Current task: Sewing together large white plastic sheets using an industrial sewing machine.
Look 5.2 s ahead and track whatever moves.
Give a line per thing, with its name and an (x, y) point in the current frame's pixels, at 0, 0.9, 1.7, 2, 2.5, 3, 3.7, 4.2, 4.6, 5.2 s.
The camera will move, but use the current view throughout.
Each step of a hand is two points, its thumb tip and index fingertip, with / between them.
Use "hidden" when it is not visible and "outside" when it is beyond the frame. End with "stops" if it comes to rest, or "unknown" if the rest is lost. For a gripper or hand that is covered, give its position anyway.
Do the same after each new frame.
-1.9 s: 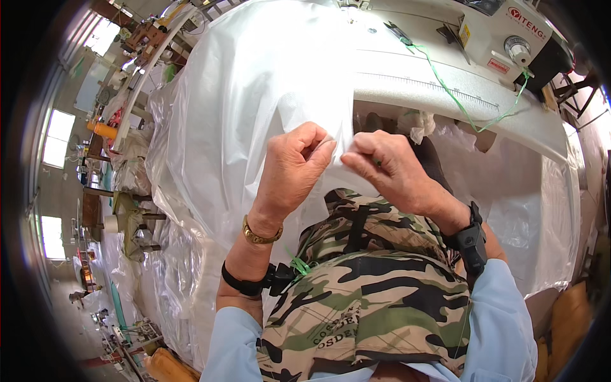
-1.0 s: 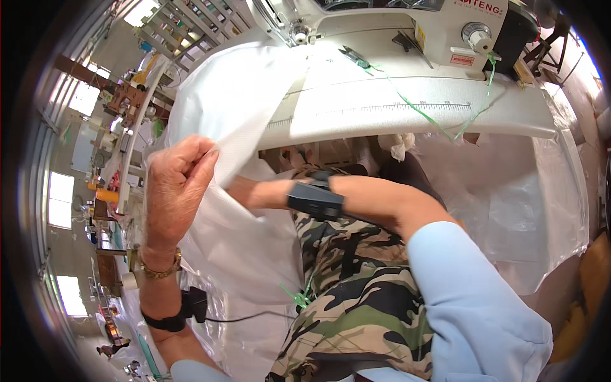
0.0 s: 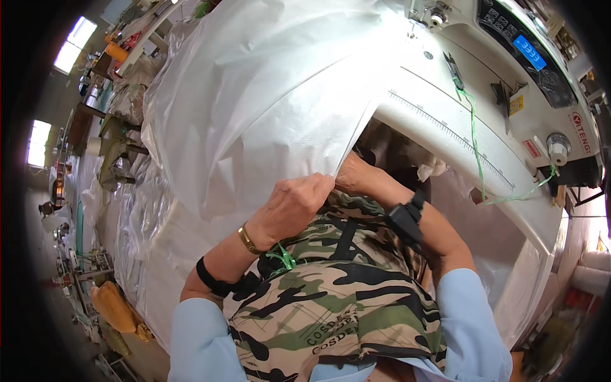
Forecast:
large white plastic sheet: (263, 105) (269, 108) (262, 103) (264, 107) (275, 91) (291, 57) (290, 45) (281, 63) (272, 78) (271, 97)
left hand: (320, 190)/(323, 188) (317, 180)/(323, 157) (311, 163)/(316, 147) (308, 162)/(315, 144) (332, 168)/(335, 168) (347, 142)/(336, 144) (397, 61)/(388, 61) (328, 83)/(322, 57) (316, 60)/(312, 41) (317, 62)/(314, 41)
right hand: (315, 179)/(309, 164) (364, 120)/(364, 113) (368, 105)/(379, 95) (379, 89)/(392, 77) (386, 65)/(403, 55) (380, 77)/(402, 59) (402, 68)/(402, 60) (414, 60)/(413, 49) (308, 184)/(309, 176) (323, 200)/(324, 192)

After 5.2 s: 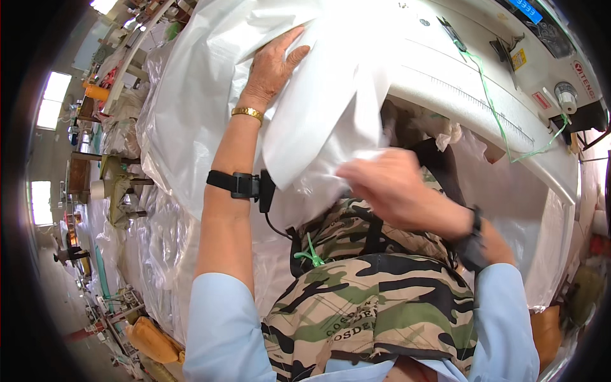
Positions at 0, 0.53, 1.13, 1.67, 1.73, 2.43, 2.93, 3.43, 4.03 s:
large white plastic sheet: (272, 95) (324, 100) (321, 101) (315, 108) (313, 107) (318, 127) (313, 126) (309, 121) (319, 117)
left hand: (311, 50)/(301, 30) (311, 56)/(305, 39) (429, 187)/(423, 183) (382, 186)/(366, 187) (381, 185)/(367, 185) (389, 195)/(374, 199) (387, 194)/(376, 196) (381, 198)/(382, 201) (344, 167)/(344, 173)
right hand: (353, 192)/(353, 183) (433, 215)/(434, 211) (423, 169)/(433, 173) (420, 165)/(437, 158) (423, 162)/(437, 155) (393, 226)/(395, 226) (385, 221)/(396, 213) (369, 245)/(378, 237) (388, 232)/(385, 218)

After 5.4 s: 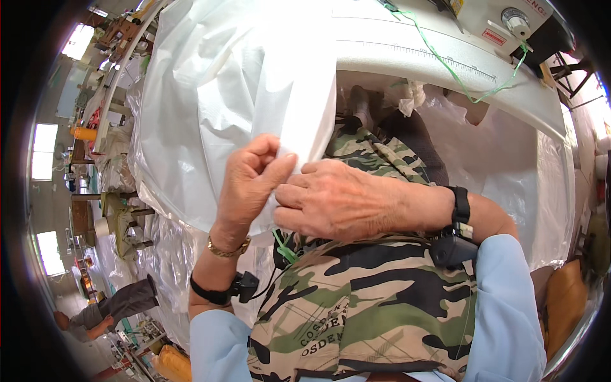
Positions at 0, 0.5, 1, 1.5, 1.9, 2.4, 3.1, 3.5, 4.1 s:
large white plastic sheet: (239, 100) (219, 36) (215, 79) (219, 101) (212, 126) (218, 138) (213, 150) (207, 138) (209, 110)
left hand: (287, 154)/(288, 158) (177, 38)/(180, 40) (256, 171)/(256, 172) (288, 182)/(288, 179) (290, 167)/(287, 167) (294, 167)/(297, 168) (301, 178)/(283, 146) (276, 180)/(271, 148) (278, 163)/(282, 149)
right hand: (296, 223)/(291, 214) (183, 109)/(177, 98) (259, 161)/(246, 145) (282, 196)/(272, 188) (262, 126)/(249, 119) (300, 148)/(298, 141) (299, 162)/(297, 156) (285, 150)/(289, 139) (294, 119)/(309, 91)

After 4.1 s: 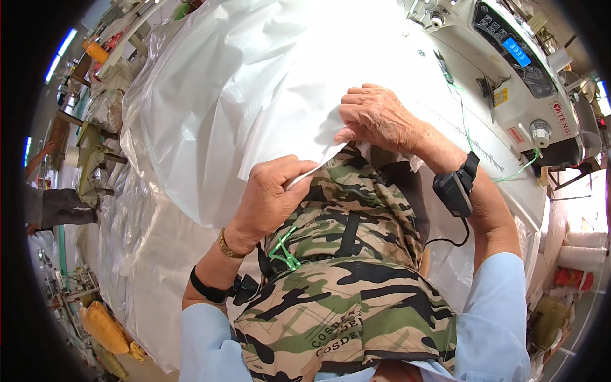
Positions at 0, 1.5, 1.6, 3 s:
large white plastic sheet: (258, 95) (288, 60) (286, 60) (257, 69)
left hand: (307, 179)/(316, 167) (321, 181)/(311, 183) (321, 177)/(312, 179) (387, 150)/(387, 145)
right hand: (335, 143)/(358, 124) (377, 74)/(394, 61) (377, 73)/(394, 60) (397, 72)/(398, 67)

